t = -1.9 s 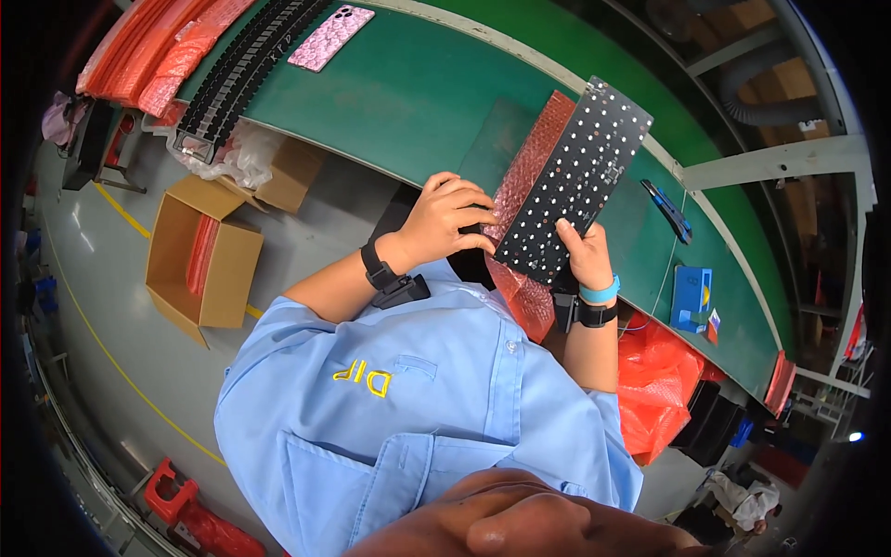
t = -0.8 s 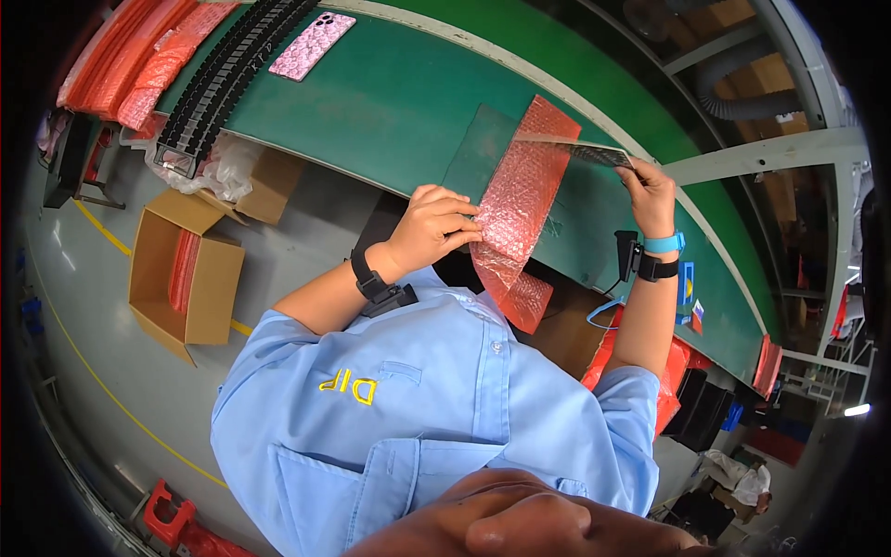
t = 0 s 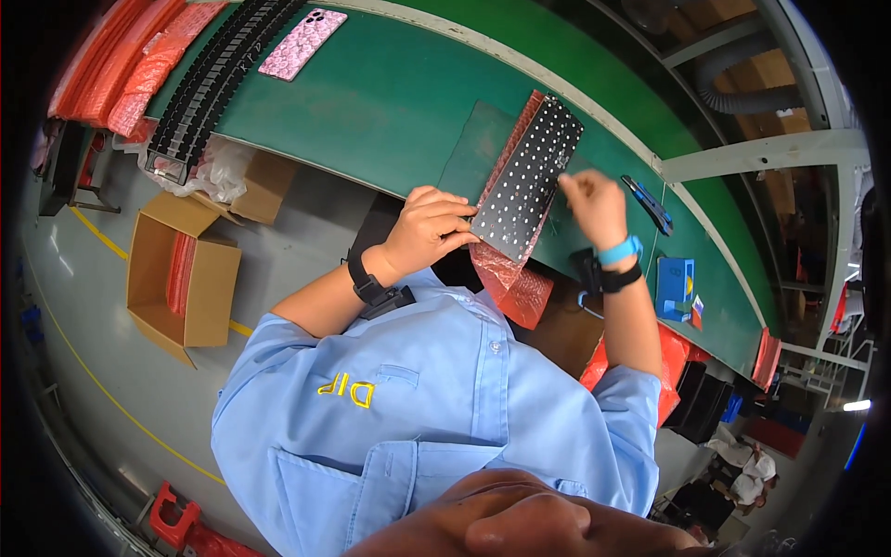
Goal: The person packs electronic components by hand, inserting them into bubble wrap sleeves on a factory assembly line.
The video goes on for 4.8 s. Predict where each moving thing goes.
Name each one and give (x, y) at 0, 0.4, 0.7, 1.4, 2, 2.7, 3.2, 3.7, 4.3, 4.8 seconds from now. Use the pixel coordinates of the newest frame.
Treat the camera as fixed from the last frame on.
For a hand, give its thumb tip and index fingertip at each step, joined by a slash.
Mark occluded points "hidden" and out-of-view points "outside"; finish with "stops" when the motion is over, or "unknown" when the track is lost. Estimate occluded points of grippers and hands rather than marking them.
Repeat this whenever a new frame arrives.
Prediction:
red bubble wrap strip bundle: (507, 265) (502, 267) (503, 265) (505, 267) (507, 272) (561, 284) (565, 244) (552, 201) (543, 195) (542, 193)
black keyboard circuit board: (528, 178) (527, 184) (524, 181) (526, 181) (556, 171) (693, 212) (704, 164) hidden hidden hidden
left hand: (474, 239)/(466, 229) (475, 239)/(459, 234) (473, 241)/(452, 235) (475, 242)/(475, 226) (480, 243)/(485, 210) (523, 294)/(525, 299) (495, 274)/(495, 281) (496, 261)/(501, 260) (491, 269)/(499, 260) (471, 263)/(476, 250)
right hand: (560, 179)/(570, 182) (555, 128)/(566, 107) (554, 122)/(561, 104) (548, 116)/(556, 102) (619, 107)/(620, 83) (786, 178)/(787, 139) (770, 153)/(782, 130) (546, 228)/(544, 215) (511, 251)/(522, 229) (508, 255)/(520, 232)

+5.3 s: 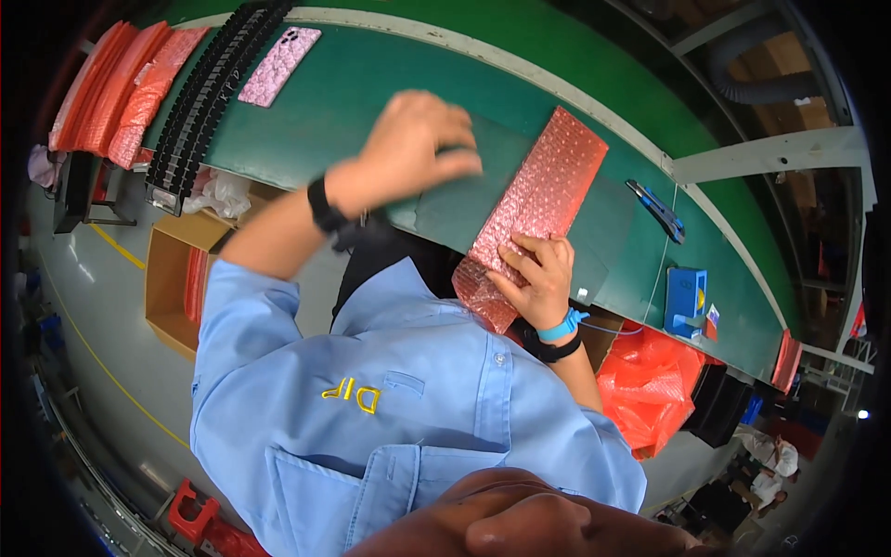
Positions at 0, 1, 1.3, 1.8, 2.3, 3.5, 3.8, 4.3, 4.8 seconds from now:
red bubble wrap strip bundle: (540, 202) (549, 210) (546, 177) (528, 219) (504, 282) (512, 287) (512, 289) (512, 290) (540, 300)
black keyboard circuit board: hidden (559, 132) (569, 231) (673, 203) (552, 193) (542, 203) (544, 201) (548, 197) (641, 210)
left hand: (466, 164)/(462, 140) (460, 152)/(488, 145) (480, 254)/(500, 248) (479, 264)/(484, 252) (481, 261)/(479, 241) (483, 266)/(482, 245) (483, 266)/(481, 248) (481, 266)/(483, 243) (506, 291)/(509, 278)
right hand: (496, 275)/(506, 251) (521, 271)/(525, 224) (574, 244)/(553, 213) (629, 218)/(621, 195) (591, 179)/(564, 142) (573, 143)/(592, 120) (580, 140)/(589, 125) (591, 132)/(591, 118) (756, 169)/(770, 134)

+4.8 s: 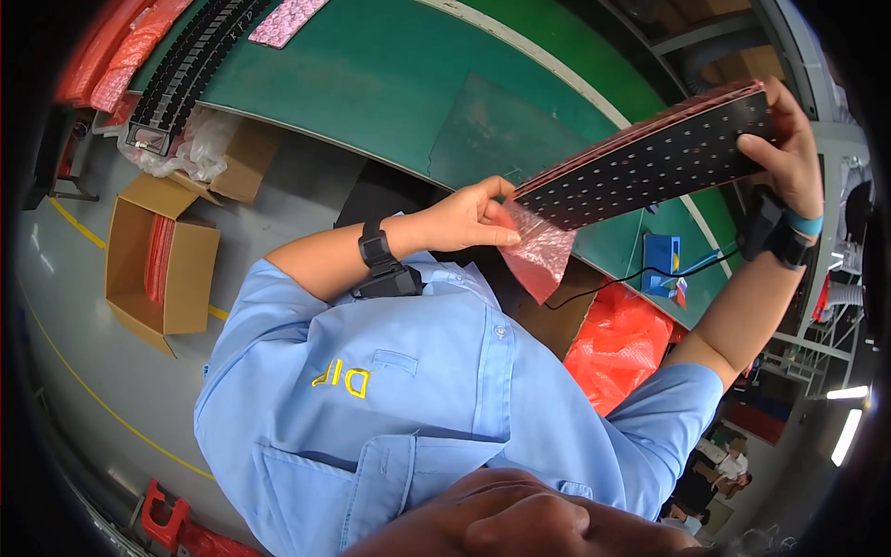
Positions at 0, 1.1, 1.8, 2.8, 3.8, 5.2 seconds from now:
red bubble wrap strip bundle: (543, 248) (542, 171) (540, 164) (550, 155) (519, 218) (508, 246)
black keyboard circuit board: hidden hidden hidden (558, 7) (604, 172) (548, 180)
left hand: (512, 239)/(512, 228) (488, 236)/(486, 241) (468, 242)/(463, 241) (518, 18)/outside (472, 236)/(484, 227) (474, 229)/(488, 223)
right hand: (738, 133)/(749, 111) (503, 221)/(518, 210) (492, 223)/(506, 199) (487, 226)/(502, 203) (568, 177)/(549, 163) (548, 141)/(529, 125)

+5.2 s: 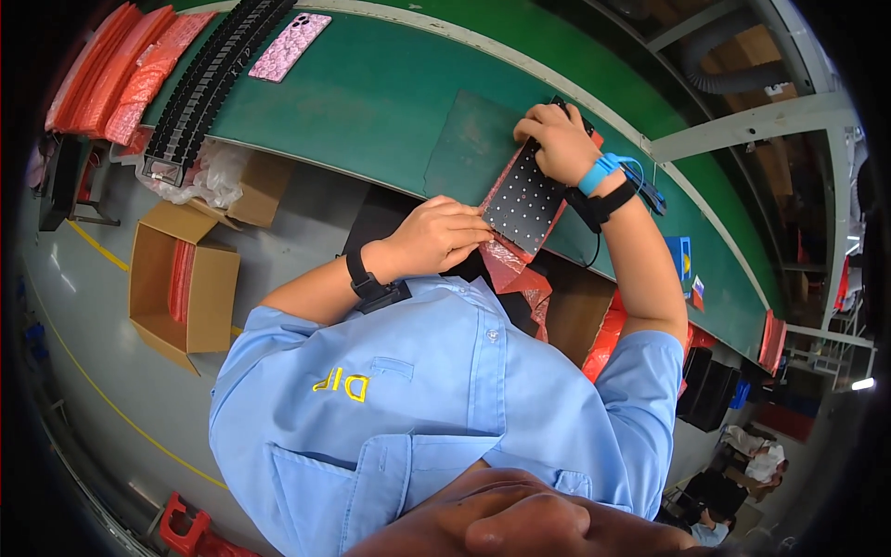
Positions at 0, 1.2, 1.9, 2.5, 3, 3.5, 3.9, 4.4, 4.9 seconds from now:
red bubble wrap strip bundle: (510, 258) (517, 259) (517, 258) (514, 262) (518, 264) (560, 251) (556, 213) (540, 212) (528, 194)
black keyboard circuit board: (533, 188) (533, 179) (533, 179) (535, 179) (559, 176) (671, 175) (669, 150) (669, 143) (670, 117)
left hand: (474, 243)/(487, 236) (468, 243)/(473, 230) (479, 232)/(476, 205) (481, 234)/(479, 208) (484, 234)/(491, 198) (514, 285)/(530, 261) (538, 250)/(542, 259) (470, 251)/(472, 252) (465, 227)/(468, 234)
right hand: (543, 150)/(524, 136) (571, 132)/(573, 108) (569, 127)/(572, 107) (568, 127)/(570, 109) (619, 128)/(611, 104) (763, 167)/(767, 121) (746, 146)/(751, 108) (747, 135)/(753, 100) (730, 106)/(741, 81)

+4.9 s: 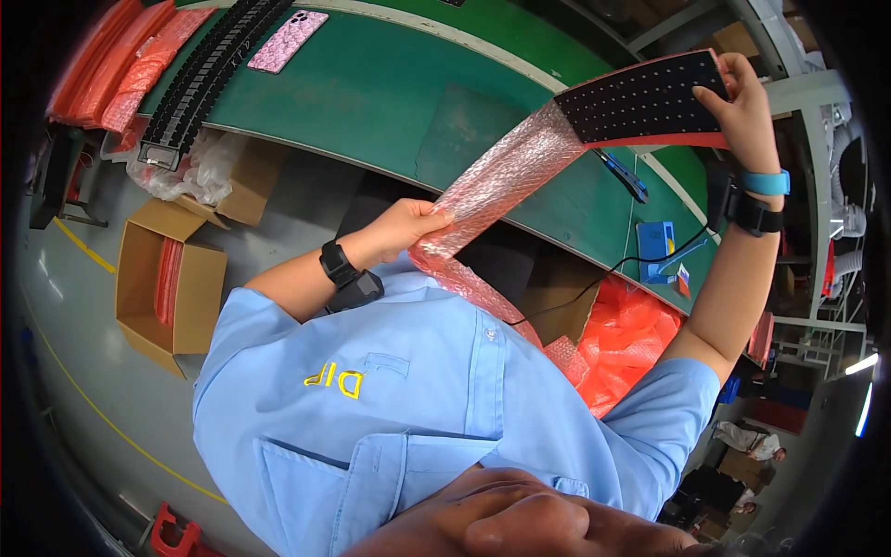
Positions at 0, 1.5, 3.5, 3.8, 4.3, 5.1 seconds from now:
red bubble wrap strip bundle: (512, 174) (518, 155) (517, 145) (522, 150) (527, 144) (497, 159)
black keyboard circuit board: hidden hidden outside outside outside (538, 163)
left hand: (452, 212)/(455, 220) (441, 264)/(441, 261) (292, 57)/(270, 76) (413, 3)/outside (464, 1)/outside (473, 215)/(479, 155)
right hand: (699, 86)/(708, 63) (485, 207)/(504, 178) (477, 210)/(497, 185) (474, 213)/(496, 188) (478, 218)/(498, 182) (565, 132)/(559, 132)

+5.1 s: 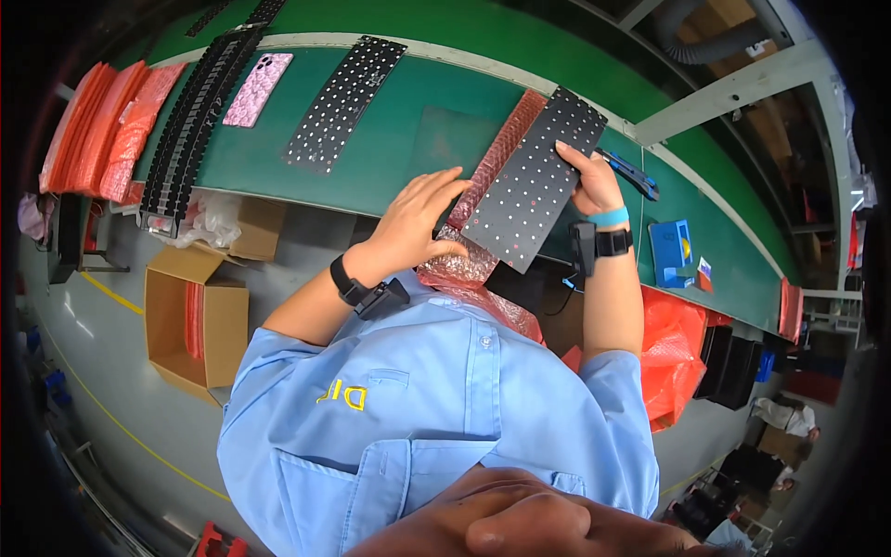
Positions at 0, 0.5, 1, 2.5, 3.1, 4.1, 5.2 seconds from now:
red bubble wrap strip bundle: (487, 188) (483, 251) (483, 251) (544, 217) (493, 208) (515, 184) (518, 165)
black keyboard circuit board: (536, 178) (514, 174) (514, 172) (766, 205) (702, 121) hidden hidden
left hand: (469, 250)/(466, 187) (468, 236)/(466, 194) (467, 233)/(464, 192) (398, 212)/(414, 218) (386, 255)/(396, 261) (449, 282)/(447, 276) (433, 282)/(432, 272)
right hand: (561, 141)/(555, 141) (551, 138)/(574, 141) (545, 113)/(555, 103) unknown

